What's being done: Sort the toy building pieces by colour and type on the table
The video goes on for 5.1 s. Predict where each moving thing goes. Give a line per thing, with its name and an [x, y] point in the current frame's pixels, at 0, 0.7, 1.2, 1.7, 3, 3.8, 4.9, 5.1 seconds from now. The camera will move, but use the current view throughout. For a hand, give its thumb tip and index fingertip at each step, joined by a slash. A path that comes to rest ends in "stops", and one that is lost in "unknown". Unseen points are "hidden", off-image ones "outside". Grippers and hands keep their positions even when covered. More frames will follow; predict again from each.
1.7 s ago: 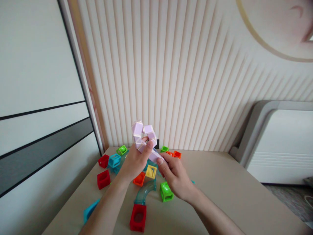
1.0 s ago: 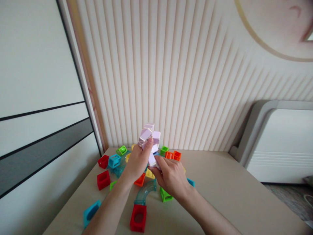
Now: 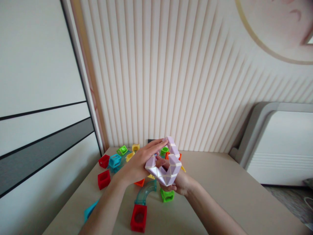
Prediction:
lilac snake twist puzzle: [165, 163] [160, 147] [163, 147] [165, 147] [172, 147] [165, 150] [176, 160] [176, 160]
left hand: [162, 160]/[168, 142] [154, 149]/[157, 137] [166, 152]/[162, 144] [167, 153]/[163, 142] [156, 171]/[161, 167] [140, 232]/[144, 210] [146, 205]/[149, 191] [136, 187]/[141, 185]
right hand: [157, 156]/[158, 172] [163, 148]/[160, 143] [163, 164]/[177, 139] unknown

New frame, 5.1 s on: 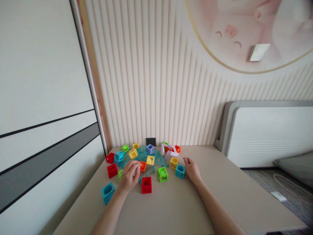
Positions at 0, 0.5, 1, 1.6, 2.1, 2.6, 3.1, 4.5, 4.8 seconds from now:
red cube block: [147, 185] [147, 185] [146, 184] [148, 185] [148, 182] [147, 181] [146, 181] [153, 186] [153, 182]
left hand: [139, 167]/[142, 167] [142, 173]/[145, 174] [148, 187]/[151, 179] [148, 191]/[152, 179] [148, 187]/[151, 174] [148, 183]/[150, 171] [147, 180]/[149, 171] [156, 192]/[157, 179] [153, 187]/[155, 174]
right hand: [185, 158]/[182, 159] [183, 158]/[180, 160] [166, 175]/[163, 172] [165, 177]/[163, 175] [170, 171]/[168, 170] [164, 178]/[163, 177] [164, 175]/[162, 170] [166, 176]/[163, 176] [166, 176]/[163, 176]

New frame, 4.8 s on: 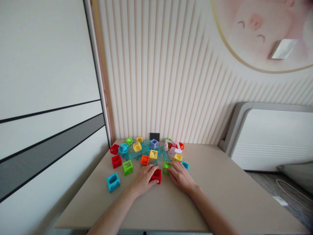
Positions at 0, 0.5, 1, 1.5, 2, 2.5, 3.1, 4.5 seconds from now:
red cube block: [156, 176] [155, 173] [156, 172] [156, 172] [156, 172] [156, 172] [156, 172] [164, 166]
green cube block: [167, 168] [166, 168] [166, 168] [167, 168] [167, 168] [167, 168] [168, 168] [168, 175]
green cube block: [128, 168] [128, 168] [128, 168] [128, 168] [128, 168] [127, 167] [129, 167] [128, 161]
blue cube block: [113, 182] [113, 182] [113, 182] [113, 182] hidden hidden hidden [131, 172]
left hand: [157, 181]/[159, 168] [153, 175]/[157, 168] [150, 172]/[151, 176] [150, 173]/[151, 176] [125, 170]/[126, 162] [123, 168]/[127, 165] [128, 168]/[133, 165] [128, 161]/[131, 159]

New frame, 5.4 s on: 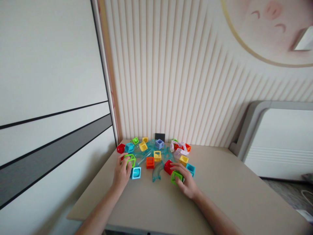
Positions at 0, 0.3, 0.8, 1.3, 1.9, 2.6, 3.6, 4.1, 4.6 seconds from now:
green cube block: [177, 178] [151, 190] [140, 189] [162, 163] [168, 161] [159, 167] [171, 162] [166, 162] [167, 162]
green cube block: [130, 161] [130, 161] [124, 161] [136, 158] [165, 173] [159, 157] [156, 160] [157, 162] [157, 163]
left hand: [129, 161]/[131, 158] [128, 161]/[131, 158] [123, 160]/[124, 156] [134, 159]/[131, 149] [162, 175]/[165, 164] [157, 167]/[157, 159] [155, 162]/[153, 158] [155, 163]/[154, 158] [156, 162]/[155, 159]
right hand: [175, 177]/[170, 170] [152, 194]/[141, 180] [139, 189]/[131, 175] [160, 166]/[163, 155] [167, 164]/[173, 164] [159, 174]/[161, 169] [175, 161]/[173, 162] [168, 167]/[169, 155] [168, 166]/[170, 156]

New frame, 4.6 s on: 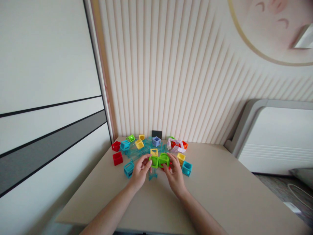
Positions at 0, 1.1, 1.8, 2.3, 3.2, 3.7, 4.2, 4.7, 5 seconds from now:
green cube block: [164, 161] [164, 165] [162, 170] [161, 166] [165, 157] [164, 159] [164, 160] [155, 159] [154, 157]
green cube block: [154, 161] [154, 163] [152, 172] [151, 168] [159, 166] [158, 168] [157, 169] [147, 167] [147, 165]
left hand: [153, 161]/[152, 157] [159, 171]/[150, 153] [155, 173]/[155, 166] [155, 170]/[148, 153] [158, 175]/[157, 162] [155, 170]/[158, 159] [154, 169]/[157, 159] [150, 164]/[151, 156] [149, 162]/[149, 156]
right hand: [165, 164]/[167, 155] [164, 172]/[165, 167] [162, 175]/[160, 160] [158, 174]/[159, 169] [164, 167]/[162, 161] [164, 167]/[161, 159] [163, 168]/[160, 160] [168, 164]/[163, 162] [175, 134]/[175, 135]

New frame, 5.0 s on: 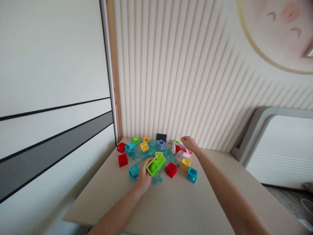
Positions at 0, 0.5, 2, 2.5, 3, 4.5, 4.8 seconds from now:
green cube block: [160, 161] [161, 163] [162, 164] [162, 164] [162, 165] [156, 156] [157, 157]
green cube block: [177, 142] [177, 142] [180, 139] [183, 136] [182, 139] [166, 157] [168, 157]
orange-red cube block: [178, 149] [178, 149] [178, 149] [180, 142] [176, 145] stops
left hand: [154, 166]/[155, 160] [156, 165]/[156, 157] [157, 164]/[158, 159] [157, 165]/[158, 159] [157, 166]/[158, 158] [150, 164]/[151, 155] [153, 166]/[153, 156]
right hand: [181, 138]/[180, 139] [176, 142]/[178, 140] [184, 139]/[183, 139] [185, 137]/[185, 134] [184, 139]/[183, 137] [167, 169]/[166, 165] [168, 169]/[168, 165]

